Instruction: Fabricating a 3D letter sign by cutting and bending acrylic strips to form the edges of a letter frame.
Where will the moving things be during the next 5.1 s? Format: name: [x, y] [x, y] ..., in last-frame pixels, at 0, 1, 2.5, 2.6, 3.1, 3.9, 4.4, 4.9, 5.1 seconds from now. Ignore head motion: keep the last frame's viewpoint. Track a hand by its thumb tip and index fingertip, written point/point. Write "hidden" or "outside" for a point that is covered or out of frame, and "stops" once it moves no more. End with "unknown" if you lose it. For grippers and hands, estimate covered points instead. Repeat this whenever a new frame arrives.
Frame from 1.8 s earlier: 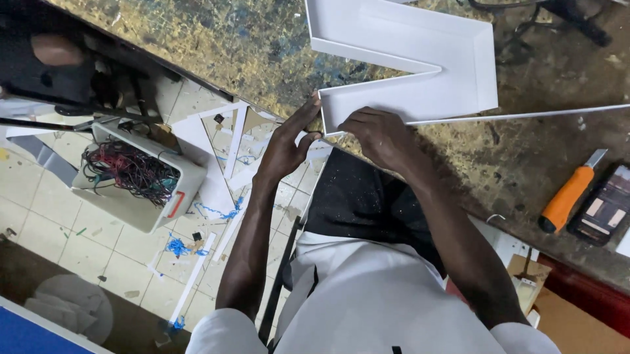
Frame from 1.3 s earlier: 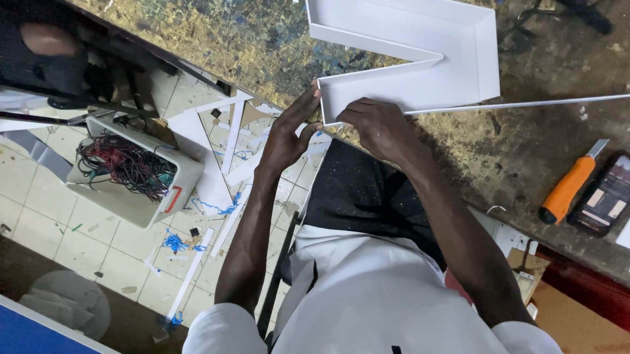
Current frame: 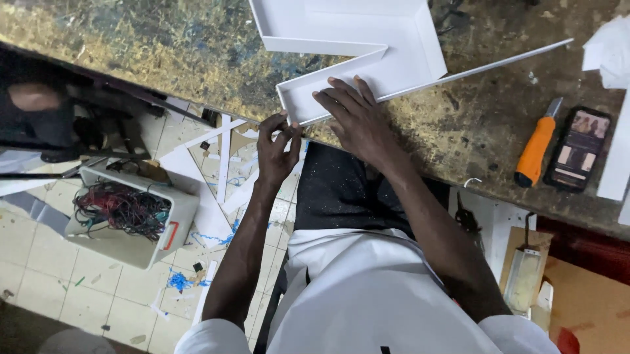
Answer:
small white glue bottle: hidden hidden hidden hidden hidden hidden hidden [367, 126] [422, 167]
left hand: [298, 126]/[295, 127] [300, 127]/[293, 128] [300, 126]/[295, 126] [300, 126]/[296, 126] [366, 109]/[364, 105] outside outside [376, 100]/[382, 99] [434, 151]/[441, 143]
right hand: [327, 125]/[315, 99] [360, 118]/[348, 102] [361, 118]/[349, 103] [364, 118]/[353, 102] [392, 103]/[390, 88] [412, 4]/outside [430, 48]/[423, 39] [528, 142]/[544, 126] [521, 150]/[542, 131]

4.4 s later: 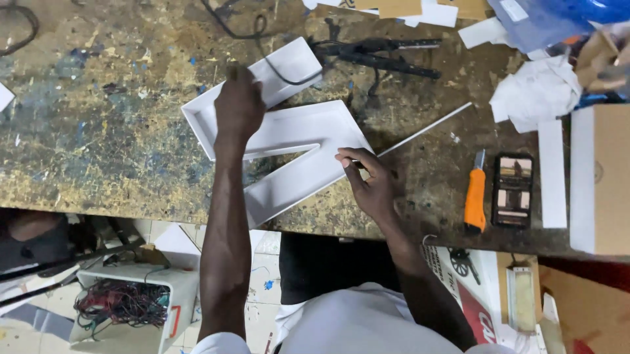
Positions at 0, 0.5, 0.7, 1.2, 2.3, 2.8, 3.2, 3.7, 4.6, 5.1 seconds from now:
orange utility knife: [476, 195] [473, 188] [473, 183] [477, 257] [469, 257] [467, 258] [467, 254] [476, 262] stops
small white glue bottle: hidden [314, 229] [374, 249] [434, 277] [440, 277] [439, 278] [432, 287] [441, 280] stops
left hand: [260, 88]/[251, 85] [316, 207]/[322, 203] [380, 235]/[386, 223] [447, 263]/[457, 256] [452, 256]/[460, 256] [452, 257]/[462, 255] [447, 267]/[455, 261] [455, 260]/[465, 256] stops
right hand: [347, 161]/[340, 153] [463, 206]/[470, 193] [462, 208]/[474, 191] [495, 262]/[501, 239] [481, 268]/[480, 253] [480, 269]/[480, 250] [480, 265]/[481, 248] [486, 271]/[491, 255] [483, 263]/[481, 252] [481, 260]/[480, 251]

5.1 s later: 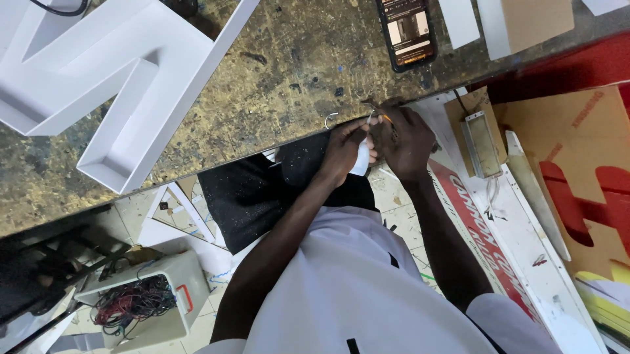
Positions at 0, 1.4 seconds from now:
orange utility knife: [391, 124] [423, 127]
right hand: [382, 118]/[378, 108] [420, 115]/[425, 114]

